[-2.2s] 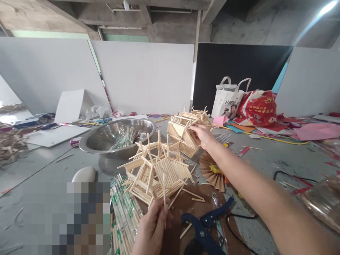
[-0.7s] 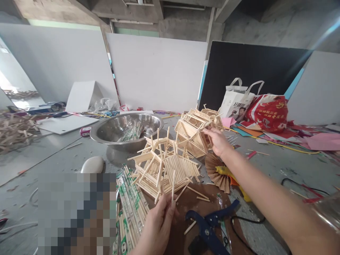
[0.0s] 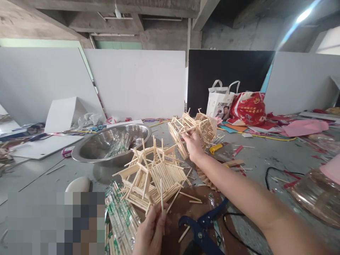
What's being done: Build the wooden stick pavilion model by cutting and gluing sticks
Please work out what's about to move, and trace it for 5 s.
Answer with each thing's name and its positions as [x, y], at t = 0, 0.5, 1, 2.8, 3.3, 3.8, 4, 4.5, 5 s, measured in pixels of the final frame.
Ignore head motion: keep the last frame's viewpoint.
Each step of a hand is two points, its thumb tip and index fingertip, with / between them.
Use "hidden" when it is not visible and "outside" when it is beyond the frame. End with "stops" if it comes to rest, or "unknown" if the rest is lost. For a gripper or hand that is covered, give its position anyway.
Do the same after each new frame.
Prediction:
stick pavilion with pointed roof: [190, 132] [189, 133] [187, 133] [182, 138] [181, 137] [182, 137] [181, 137] [179, 136] hidden
short wooden stick: [161, 196] [162, 196] [163, 196] [169, 199] [170, 199] [170, 199] [170, 199] [167, 197] [167, 198]
left hand: [167, 214]/[169, 212] [167, 215]/[169, 210] [166, 215]/[170, 215] [167, 221]/[172, 227] [167, 221]/[172, 225] [167, 221]/[173, 225] [167, 221]/[173, 224] [166, 217]/[171, 218] [166, 218]/[171, 217]

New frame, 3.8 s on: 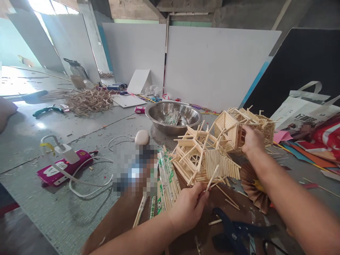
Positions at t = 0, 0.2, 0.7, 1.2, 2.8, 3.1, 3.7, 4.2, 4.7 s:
stick pavilion with pointed roof: [242, 130] [240, 130] [238, 129] hidden [235, 122] [229, 120] [228, 120] [227, 121] [230, 119]
short wooden stick: [212, 178] [213, 178] [209, 176] [208, 176] [208, 175] [208, 174] [207, 174] [208, 175] [205, 177]
left hand: [207, 194]/[209, 200] [207, 193]/[209, 199] [206, 190]/[208, 194] [205, 191]/[208, 193] [207, 190]/[206, 195] [207, 188]/[207, 188] [204, 189]/[206, 191] [206, 189]/[207, 192] [209, 188]/[209, 189]

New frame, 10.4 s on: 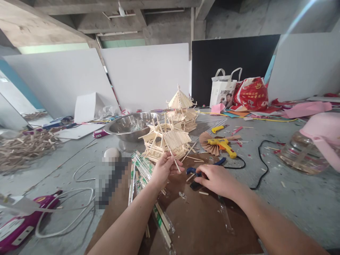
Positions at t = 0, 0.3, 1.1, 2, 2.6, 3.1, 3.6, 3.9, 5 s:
short wooden stick: [175, 160] [175, 160] [174, 160] [174, 160] [174, 160] [173, 159] [174, 161] [173, 160] [153, 145]
left hand: [176, 156]/[175, 156] [176, 157]/[175, 156] [176, 156]/[174, 158] [176, 157]/[174, 156] [176, 156]/[173, 158] [175, 156]/[173, 157] [176, 157]/[174, 159] [175, 156]/[173, 159] [156, 151]/[161, 153]

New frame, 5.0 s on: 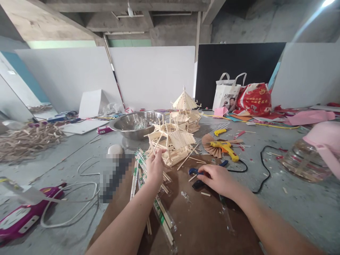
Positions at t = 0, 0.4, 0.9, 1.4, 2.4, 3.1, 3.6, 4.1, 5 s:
short wooden stick: [158, 143] [158, 142] [164, 145] [172, 154] [176, 153] [177, 153] [175, 151] [171, 147] [163, 144]
left hand: [161, 149]/[165, 151] [159, 149]/[163, 151] [167, 150]/[169, 148] [176, 154]/[176, 149] [184, 159]/[182, 150] [183, 159]/[182, 150] [182, 158]/[179, 149] [178, 157]/[176, 148] [168, 152]/[165, 148]
right hand: [199, 176]/[199, 175] [199, 177]/[198, 176] [200, 176]/[199, 175] [199, 176]/[199, 175] [201, 171]/[198, 161] [200, 172]/[197, 160] [200, 173]/[196, 163] [200, 173]/[196, 165] [199, 173]/[196, 168]

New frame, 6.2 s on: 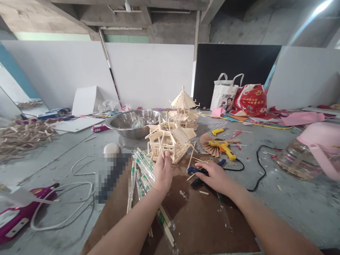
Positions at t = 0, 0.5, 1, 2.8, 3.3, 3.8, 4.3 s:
short wooden stick: [161, 143] [193, 158] [186, 152] [163, 141] [169, 150] [172, 155] [171, 154]
blue cutter pliers: [201, 175] [207, 179] [212, 176] [219, 157] [218, 160] stops
left hand: [169, 154]/[173, 155] [185, 163]/[187, 169] [183, 160]/[185, 166] [168, 151]/[171, 154] [173, 150]/[176, 151] stops
right hand: [198, 173]/[194, 167] [209, 196]/[202, 166] [211, 184]/[203, 165] [221, 155]/[209, 149] [216, 157]/[210, 152] [215, 158]/[207, 150] [215, 159]/[209, 148]

